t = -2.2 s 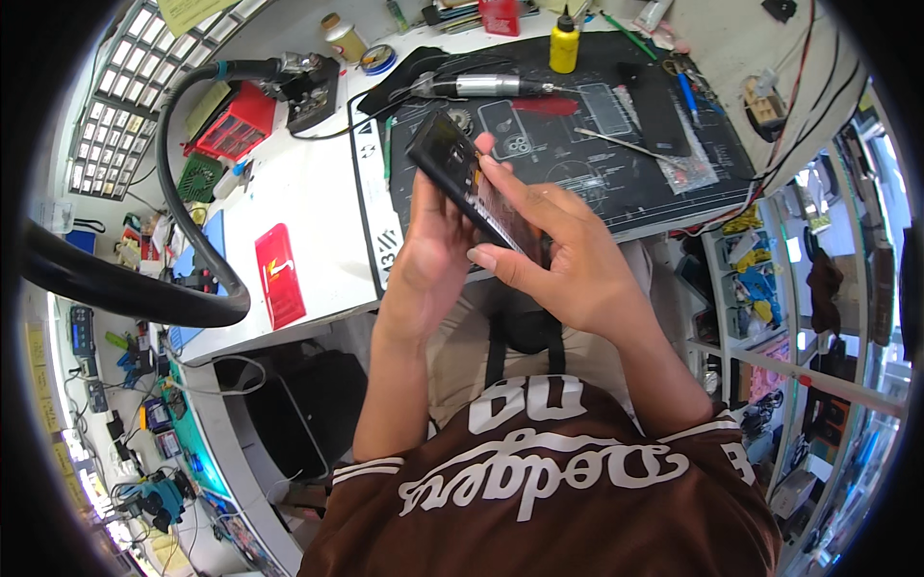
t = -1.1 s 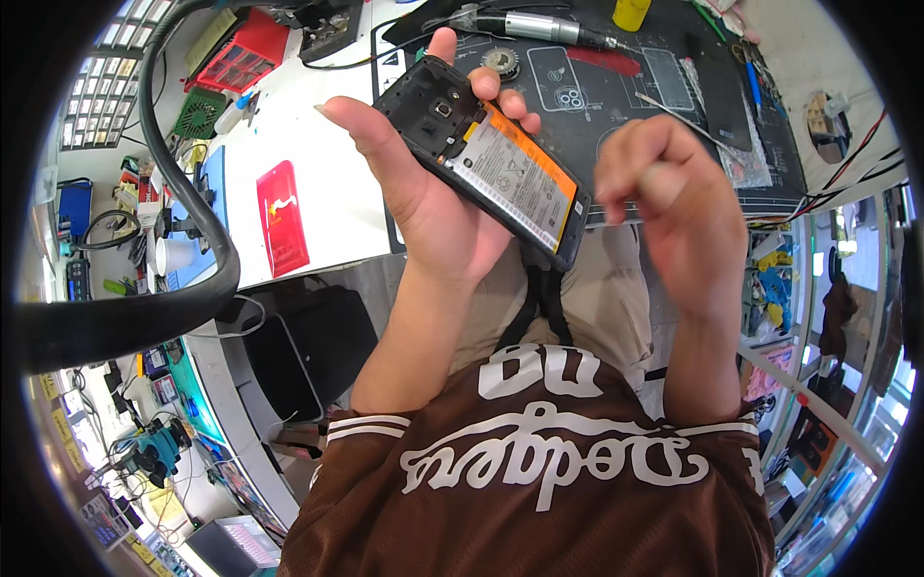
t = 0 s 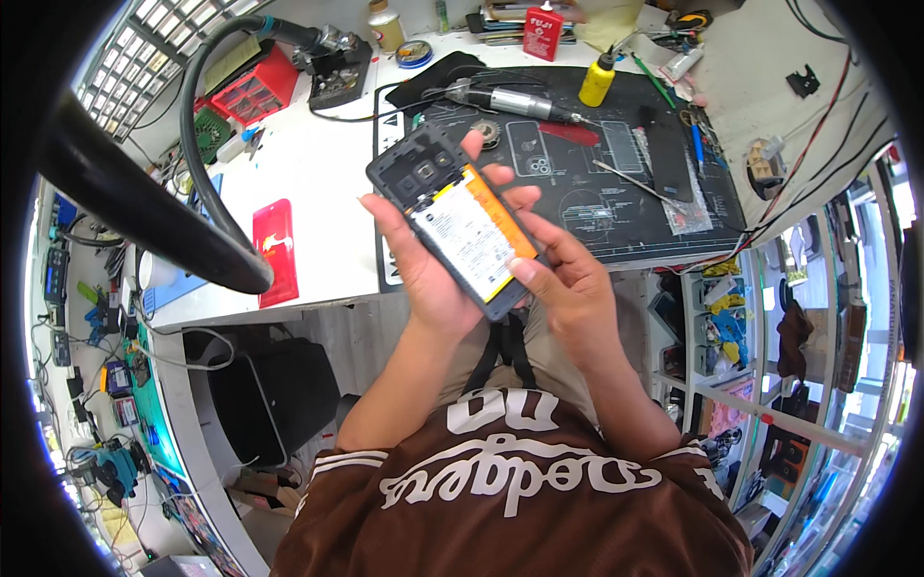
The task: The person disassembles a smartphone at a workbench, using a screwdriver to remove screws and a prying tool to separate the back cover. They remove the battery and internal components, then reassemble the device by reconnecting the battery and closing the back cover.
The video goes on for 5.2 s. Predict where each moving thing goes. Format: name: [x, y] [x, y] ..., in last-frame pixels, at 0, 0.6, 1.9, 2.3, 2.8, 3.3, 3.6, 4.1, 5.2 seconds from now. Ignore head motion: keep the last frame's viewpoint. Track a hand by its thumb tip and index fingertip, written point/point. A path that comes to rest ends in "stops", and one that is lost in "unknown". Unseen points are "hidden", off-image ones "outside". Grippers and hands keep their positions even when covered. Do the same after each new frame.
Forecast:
black smartphone with exposed battery: [458, 216] [396, 249] [468, 204] [446, 207] [462, 212] [464, 215] [472, 215] [489, 212] [508, 219]
left hand: [350, 208]/[477, 139] [314, 225]/[411, 176] [413, 179]/[451, 163] [361, 132]/[432, 100] [403, 97]/[450, 99] [414, 89]/[451, 100] [435, 88]/[466, 103] [470, 90]/[490, 140] [501, 58]/[537, 65]
right hand: [522, 254]/[515, 213] [551, 183]/[546, 169] [506, 280]/[505, 244] [502, 285]/[506, 251] [504, 300]/[498, 280] [509, 303]/[499, 288] [506, 306]/[503, 292] [513, 304]/[511, 291] [521, 301]/[519, 289]

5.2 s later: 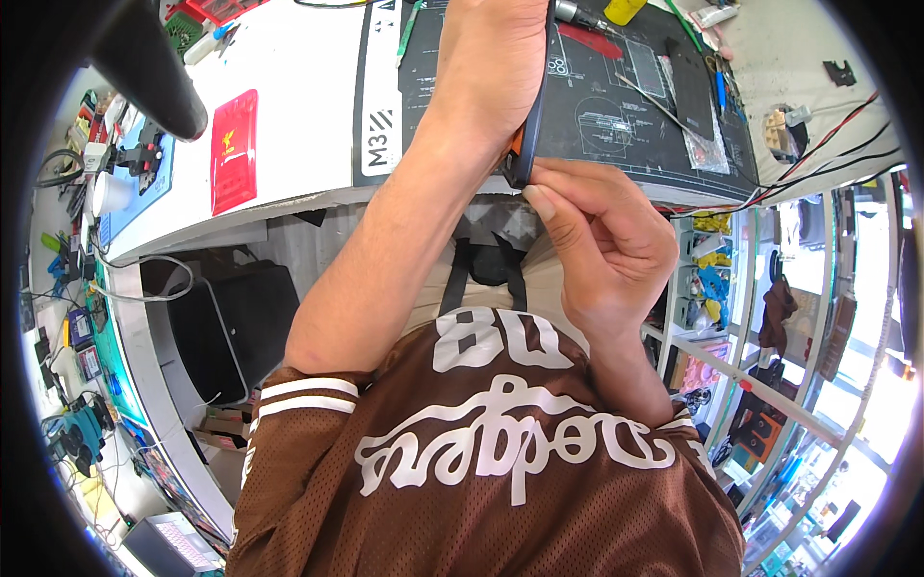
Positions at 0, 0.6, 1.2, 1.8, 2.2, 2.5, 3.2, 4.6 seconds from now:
black smartphone with exposed battery: [540, 87] [543, 90] [546, 89] [535, 42] [630, 71] [597, 72] [544, 99] [505, 72]
left hand: outside outside outside outside [599, 118]/[631, 51] [562, 137]/[585, 66] [541, 34]/outside [445, 63]/[462, 42]
right hand: [536, 197]/[537, 180] [534, 197]/[532, 174] [545, 153]/[540, 142] [590, 25]/[551, 9] [659, 43]/[610, 47] [635, 39]/[589, 52] [562, 54]/[535, 61] [459, 104]/[516, 40]

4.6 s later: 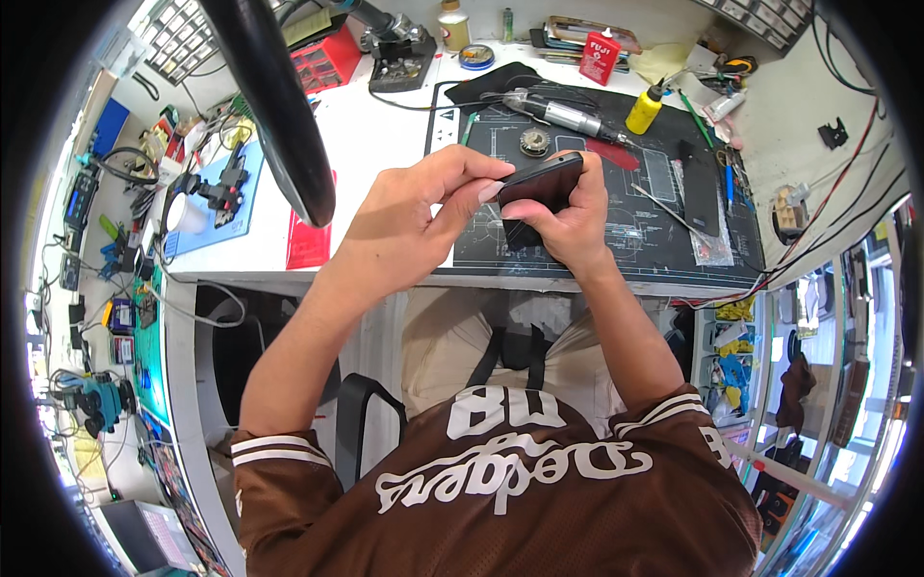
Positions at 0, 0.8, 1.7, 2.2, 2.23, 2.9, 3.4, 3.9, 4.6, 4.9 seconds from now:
black smartphone with exposed battery: [534, 195] [511, 198] [452, 229] [454, 230] [450, 227] [498, 220] [469, 220] [479, 214] [534, 198] [562, 189]
left hand: [488, 191]/[501, 173] [470, 204]/[510, 162] [422, 220]/[433, 207] [441, 211]/[430, 204] [443, 210]/[433, 202] [413, 213]/[428, 200] [381, 224]/[385, 218] [420, 201]/[429, 193] [516, 150]/[525, 138] [486, 150]/[505, 119]
right hand: [499, 217]/[547, 161] [494, 235]/[512, 175] [461, 252]/[470, 214] [461, 250]/[474, 210] [468, 249]/[481, 210] [543, 228]/[545, 207] [508, 231]/[514, 203] [512, 223]/[520, 193] [552, 196]/[563, 173] [541, 175]/[537, 135]

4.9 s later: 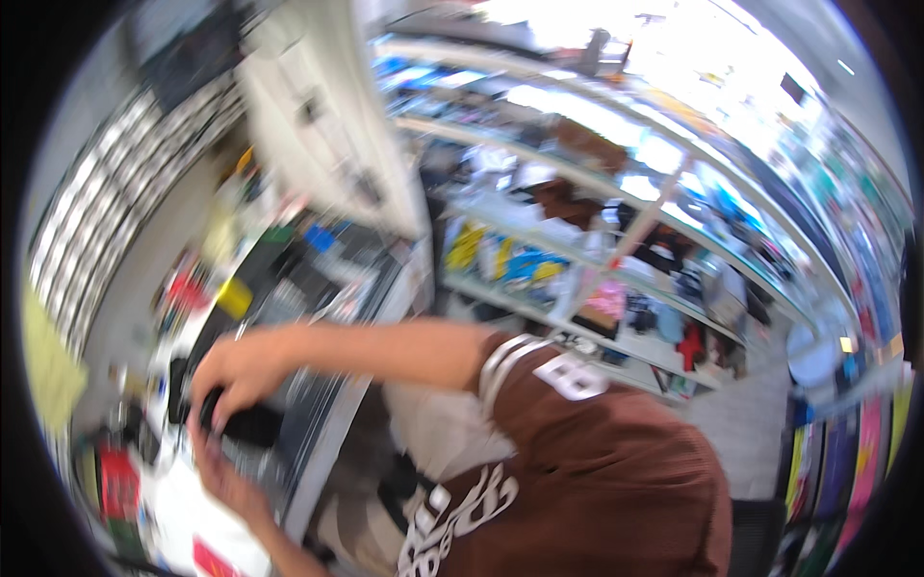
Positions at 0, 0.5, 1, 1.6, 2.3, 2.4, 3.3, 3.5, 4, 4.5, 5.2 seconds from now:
black smartphone with exposed battery: [245, 418] [243, 429] [245, 431] [239, 432] [241, 430] [241, 429] [244, 432] [243, 430] [253, 432] [261, 462] [237, 458]
left hand: [202, 451]/[188, 422] [222, 440]/[213, 421] [214, 448]/[213, 438] [197, 436]/[194, 442] [204, 441]/[202, 438] [204, 440]/[202, 436] [204, 419]/[197, 432] [204, 411]/[200, 424] [215, 384]/[206, 403] [231, 492]/[295, 471] [176, 469]/[200, 393]
right hand: [220, 439]/[199, 419] [240, 430]/[227, 412] [242, 438]/[231, 416] [232, 445]/[218, 419] [235, 444]/[225, 420] [235, 444]/[226, 420] [238, 437]/[212, 402] [240, 436]/[193, 383] [241, 426]/[179, 358] [279, 461]/[232, 463] [321, 471]/[272, 433]

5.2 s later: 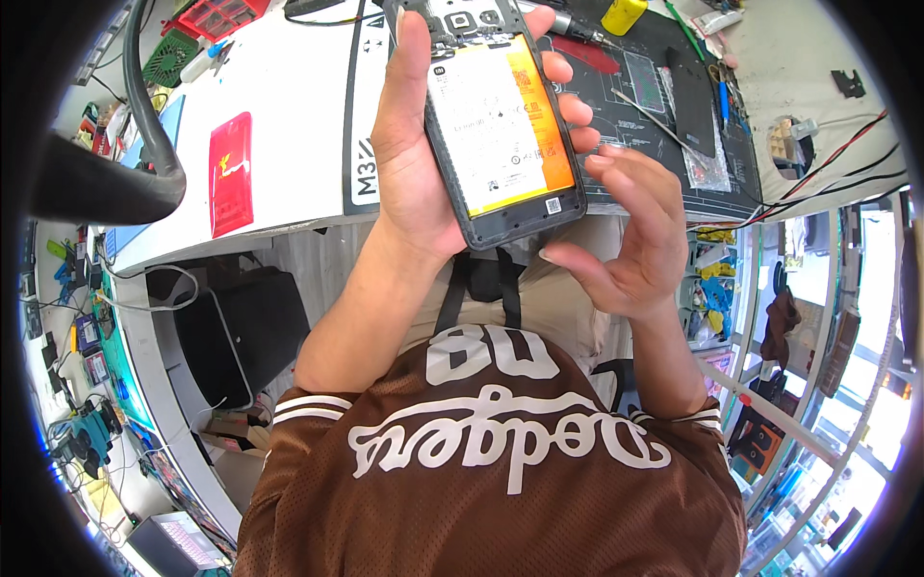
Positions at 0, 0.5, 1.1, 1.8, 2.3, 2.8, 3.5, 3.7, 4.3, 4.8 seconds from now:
black smartphone with exposed battery: [491, 115] [482, 110] [473, 106] [474, 106] [489, 105] [463, 94] [462, 85] [462, 80] [484, 103] [488, 102]
left hand: [377, 22]/[554, 14] [357, 21]/outside [352, 19]/outside [354, 19]/[513, 2] [379, 5]/[468, 36] [414, 12]/[455, 39] [464, 66]/[456, 48] [463, 78]/[462, 45] [429, 53]/[513, 60] [433, 64]/[521, 66]
right hand: [541, 248]/[597, 170] [569, 225]/[584, 180] [559, 223]/[569, 172] [547, 222]/[541, 179] [550, 193]/[530, 136] [528, 199]/[512, 138] [546, 183]/[525, 123] [539, 185]/[526, 123] [549, 199]/[529, 144] [552, 196]/[526, 139]

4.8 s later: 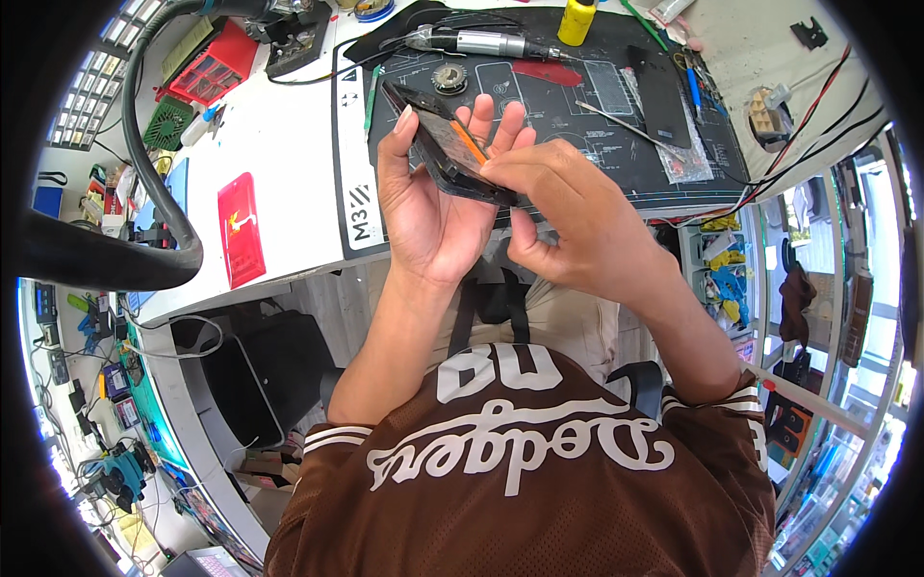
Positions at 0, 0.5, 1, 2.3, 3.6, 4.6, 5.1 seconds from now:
black smartphone with exposed battery: [450, 143] [447, 160] [515, 157] [515, 158] [517, 154] [546, 143] [501, 170]
left hand: [396, 116]/[480, 100] [378, 135]/[487, 100] [413, 171]/[503, 178] [462, 191]/[474, 152] [464, 178]/[470, 159] [456, 201]/[455, 157] [424, 114]/[542, 118]
right hand: [525, 219]/[486, 172] [598, 131]/[550, 104] [578, 53]/[529, 70] [581, 63]/[571, 82] [578, 63]/[566, 87] [650, 67]/[624, 91] [560, 50]/[513, 36]

